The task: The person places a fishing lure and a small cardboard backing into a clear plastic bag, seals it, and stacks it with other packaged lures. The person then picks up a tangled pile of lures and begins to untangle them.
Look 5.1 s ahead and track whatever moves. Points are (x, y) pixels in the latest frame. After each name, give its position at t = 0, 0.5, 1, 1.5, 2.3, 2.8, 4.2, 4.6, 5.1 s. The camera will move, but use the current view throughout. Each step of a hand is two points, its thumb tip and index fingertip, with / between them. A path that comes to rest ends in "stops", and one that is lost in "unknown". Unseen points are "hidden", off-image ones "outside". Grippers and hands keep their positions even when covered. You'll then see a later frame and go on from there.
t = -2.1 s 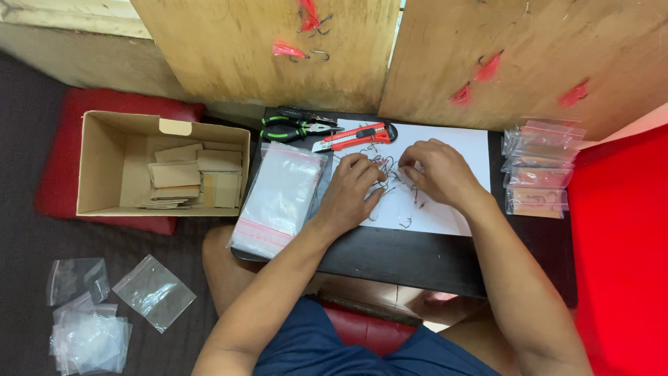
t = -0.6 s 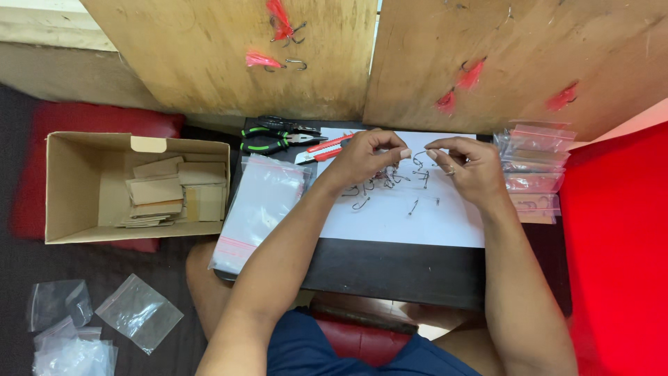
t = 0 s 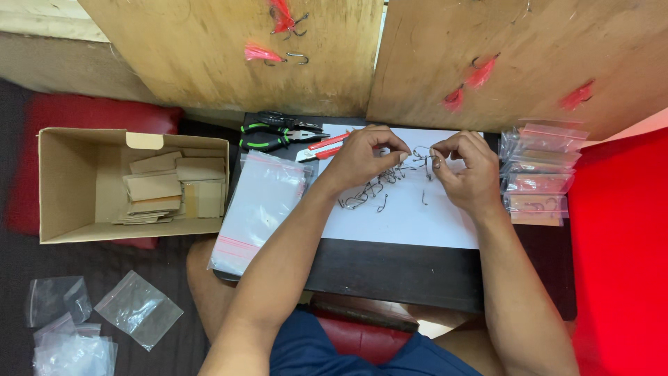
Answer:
tangled bunch of fishing hooks: (388, 179) (391, 178) (389, 179) (385, 177) (357, 176) (364, 171) (394, 181) stops
left hand: (406, 158)/(409, 151) (410, 159)/(413, 154) (411, 157)/(411, 153) (411, 145)/(413, 143) (358, 106)/(365, 112) (365, 109)/(369, 111) (391, 156)/(402, 131) (400, 173)/(412, 132) (387, 169)/(414, 134)
right hand: (433, 150)/(434, 148) (435, 145)/(434, 146) (438, 141)/(441, 140) (436, 143)/(439, 143) (481, 142)/(480, 140) (475, 141)/(476, 140) (417, 157)/(411, 159) stops

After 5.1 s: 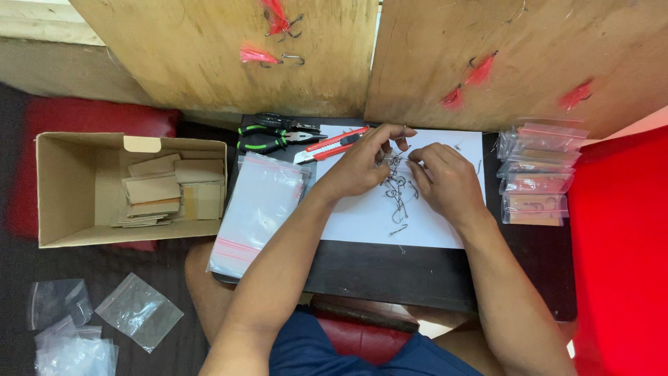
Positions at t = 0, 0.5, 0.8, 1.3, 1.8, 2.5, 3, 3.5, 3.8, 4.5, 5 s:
tangled bunch of fishing hooks: (397, 183) (398, 180) (398, 179) (401, 171) (406, 167) (407, 161) (407, 158) (411, 156) (413, 155) (406, 156) (402, 157)
left hand: (384, 169)/(411, 134) (391, 158)/(414, 137) (390, 156)/(410, 134) (388, 143)/(399, 121) (393, 147)/(405, 131) (388, 144)/(396, 109) (388, 148)/(393, 102) (365, 120)/(370, 103) (398, 149)/(400, 141) (391, 144)/(390, 137) (394, 139)/(393, 132)
right hand: (410, 159)/(411, 158) (410, 159)/(408, 157) (416, 151)/(415, 150) (423, 153)/(425, 154) (421, 158)/(421, 155) (423, 156)/(420, 152) (423, 154)/(421, 150) (433, 146)/(428, 144) (435, 144)/(430, 143) (421, 155)/(423, 150) (417, 156)/(423, 155)

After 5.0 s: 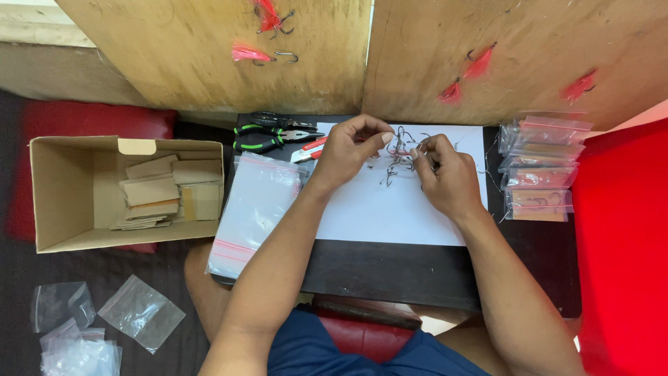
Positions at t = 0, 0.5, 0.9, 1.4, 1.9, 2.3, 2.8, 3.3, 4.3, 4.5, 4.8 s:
tangled bunch of fishing hooks: (400, 155) (400, 156) (401, 158) (401, 159) (400, 171) (396, 167) (407, 154) (405, 155) (413, 147) (407, 150) (404, 145)
left hand: (391, 136)/(390, 129) (393, 143)/(392, 135) (390, 147)/(391, 143) (392, 153)/(395, 137) (390, 163)/(399, 158) (386, 154)/(385, 145) (392, 158)/(394, 150) (405, 172)/(394, 151) (399, 156)/(396, 153) (395, 154)/(394, 150) (390, 143)/(387, 140)

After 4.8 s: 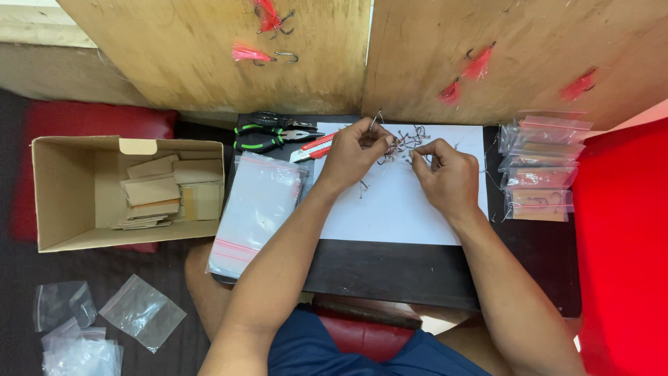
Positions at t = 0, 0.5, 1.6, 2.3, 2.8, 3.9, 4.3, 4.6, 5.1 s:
tangled bunch of fishing hooks: (403, 144) (413, 140) (409, 138) (412, 137) (406, 143) (406, 157) (383, 185) stops
clear fishing line rig with hooks: hidden hidden hidden hidden hidden hidden (403, 197) (389, 215) (382, 228)
left hand: (390, 143)/(387, 139) (401, 150)/(398, 144) (392, 142)/(392, 137) (404, 148)/(405, 144) (394, 138)/(392, 141) (394, 149)/(399, 145) (370, 183)/(370, 182) (352, 221)/(354, 217) (371, 234)/(376, 230)
right hand: (416, 153)/(419, 152) (415, 153)/(415, 150) (442, 138)/(442, 134) (420, 160)/(416, 141) (426, 150)/(422, 148) (434, 153)/(433, 147) (421, 197)/(419, 200) (422, 213)/(416, 209) (398, 227)/(394, 225)

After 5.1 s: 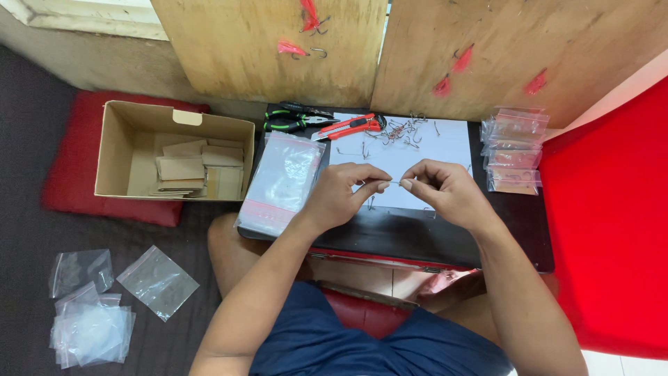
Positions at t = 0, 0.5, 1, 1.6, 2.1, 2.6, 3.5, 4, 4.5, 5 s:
clear fishing line rig with hooks: (395, 183) (392, 178) (391, 175) (389, 182) (388, 178) (384, 168) (389, 177) (388, 166) (386, 165) (383, 169)
left hand: (387, 183)/(391, 181) (374, 177)/(379, 176) (364, 172)/(365, 171) (362, 175)/(365, 177) (364, 170)/(365, 172) (347, 159)/(350, 163) (354, 162)/(353, 164) (352, 154)/(357, 158) (359, 155)/(361, 159) (358, 159)/(360, 161)
right hand: (407, 186)/(403, 185) (412, 184)/(405, 176) (422, 183)/(417, 177) (419, 195)/(411, 191) (407, 187)/(399, 179) (415, 181)/(417, 163) (430, 200)/(420, 187) (408, 190)/(405, 172) (408, 169)/(407, 181) (410, 194)/(403, 175)

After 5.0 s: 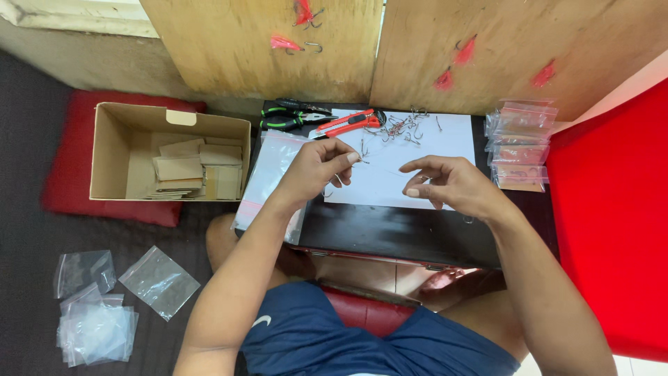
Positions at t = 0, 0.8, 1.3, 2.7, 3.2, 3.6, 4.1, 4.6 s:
clear fishing line rig with hooks: (381, 168) (382, 165) (383, 173) (389, 187) (384, 181) (379, 181) (380, 187) (384, 172)
left hand: (355, 158)/(358, 159) (336, 174)/(349, 146) (334, 177)/(339, 172) (350, 185)/(348, 179) (328, 176)/(337, 171) (322, 165)/(330, 151) (324, 166)/(333, 151) (336, 165)/(342, 162)
right hand: (409, 194)/(403, 174) (435, 169)/(428, 168) (439, 180)/(430, 178) (442, 188)/(437, 187) (441, 194)/(432, 182) (433, 194)/(425, 193) (432, 204)/(426, 204) (438, 182)/(432, 177)

